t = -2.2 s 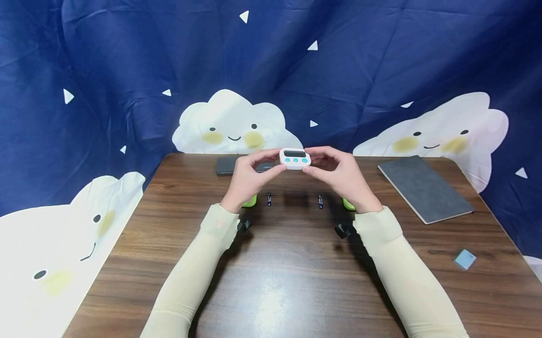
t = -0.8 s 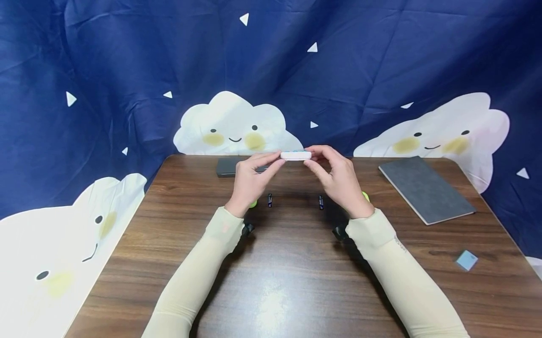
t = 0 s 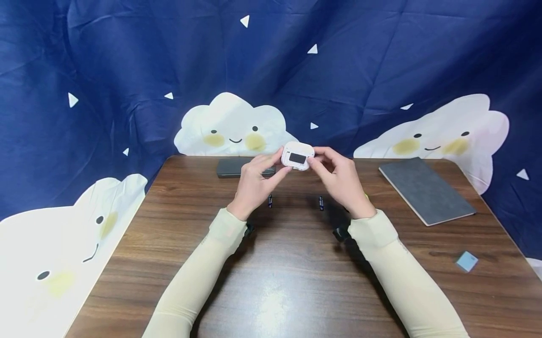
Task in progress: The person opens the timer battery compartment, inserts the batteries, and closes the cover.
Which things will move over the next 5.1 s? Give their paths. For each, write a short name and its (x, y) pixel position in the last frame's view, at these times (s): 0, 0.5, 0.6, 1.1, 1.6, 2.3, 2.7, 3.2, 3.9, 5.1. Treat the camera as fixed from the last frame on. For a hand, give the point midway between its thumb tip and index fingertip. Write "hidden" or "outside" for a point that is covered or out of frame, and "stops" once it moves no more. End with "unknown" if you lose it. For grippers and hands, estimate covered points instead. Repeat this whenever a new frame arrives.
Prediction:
white digital timer: (297, 156) (299, 161) (298, 161) (296, 161) (296, 162) (302, 170) (297, 159) (291, 157) (292, 167) (295, 175)
white battery cover: (300, 147) (301, 150) (300, 151) (297, 151) (297, 153) (305, 161) (303, 151) (299, 154) (301, 166) (309, 171)
left hand: (293, 159) (296, 160) (297, 162) (295, 161) (295, 164) (299, 170) (292, 161) (292, 161) (295, 170) (297, 176)
right hand: (314, 157) (315, 160) (314, 160) (312, 158) (310, 164) (317, 170) (314, 160) (305, 163) (309, 169) (313, 166)

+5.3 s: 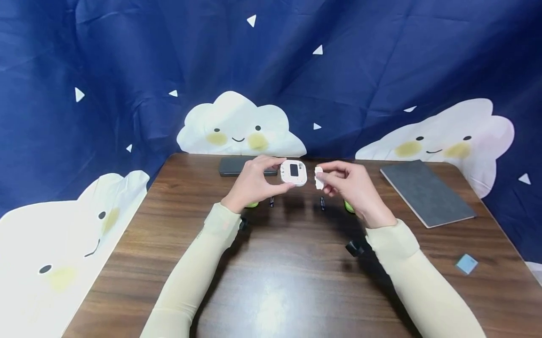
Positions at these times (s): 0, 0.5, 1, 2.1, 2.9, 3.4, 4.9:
white battery cover: (319, 177) (322, 225) stops
small black battery: (323, 203) (323, 203) (323, 203) (321, 203) (317, 191) (299, 169) (300, 169)
right hand: (322, 174) (325, 220) (327, 221) (325, 202) (323, 190) (307, 171) (307, 168)

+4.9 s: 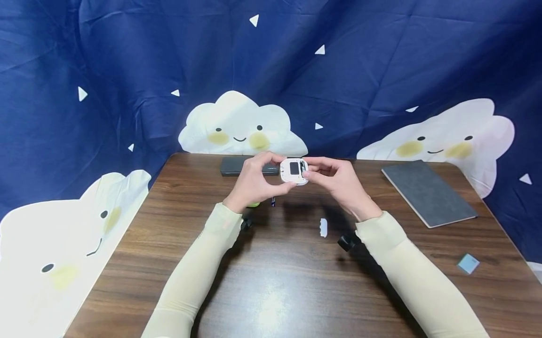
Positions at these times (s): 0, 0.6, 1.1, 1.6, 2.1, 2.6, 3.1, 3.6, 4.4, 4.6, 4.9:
white battery cover: (324, 227) (324, 227) (324, 227) (323, 228) (322, 227) (324, 225) (320, 174) (308, 166) (304, 165) stops
right hand: (309, 168) (312, 167) (323, 214) (328, 228) (328, 229) (328, 224) (325, 175) (314, 167) (311, 166) stops

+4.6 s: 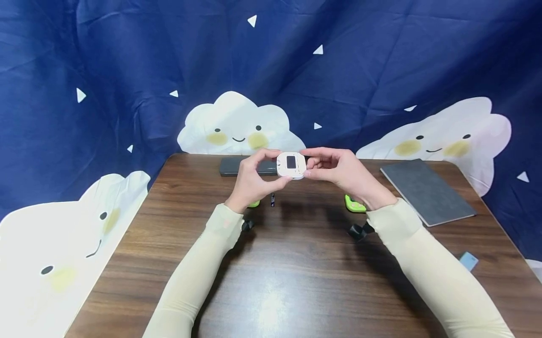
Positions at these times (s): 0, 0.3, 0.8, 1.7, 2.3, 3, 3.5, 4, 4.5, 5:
white digital timer: (291, 165) (291, 165) (293, 166) (295, 164) (297, 164) (300, 157) (302, 160) (301, 162) (303, 166) (305, 168)
right hand: (309, 163) (311, 162) (311, 164) (309, 170) (310, 170) (318, 162) (322, 155) (321, 156) (321, 166) (319, 170)

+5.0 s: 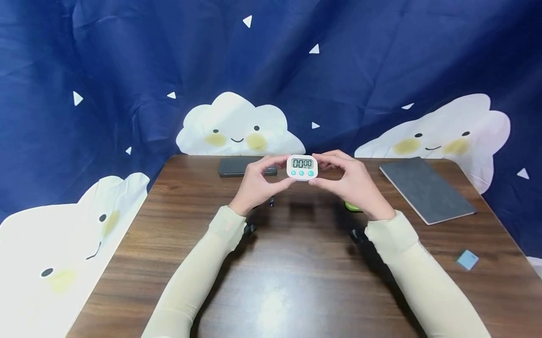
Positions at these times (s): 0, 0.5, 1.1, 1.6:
white digital timer: (302, 167) (309, 189) (306, 199) (305, 199)
left hand: (299, 169) (308, 191) (304, 201) (290, 191)
right hand: (316, 169) (321, 190) (317, 202) (314, 193)

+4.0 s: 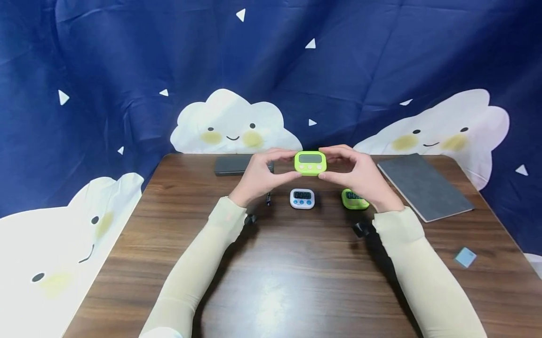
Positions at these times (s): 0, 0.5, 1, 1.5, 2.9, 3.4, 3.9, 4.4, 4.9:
left hand: (306, 165) (302, 167) (300, 166) (295, 162) (297, 160) (300, 165) stops

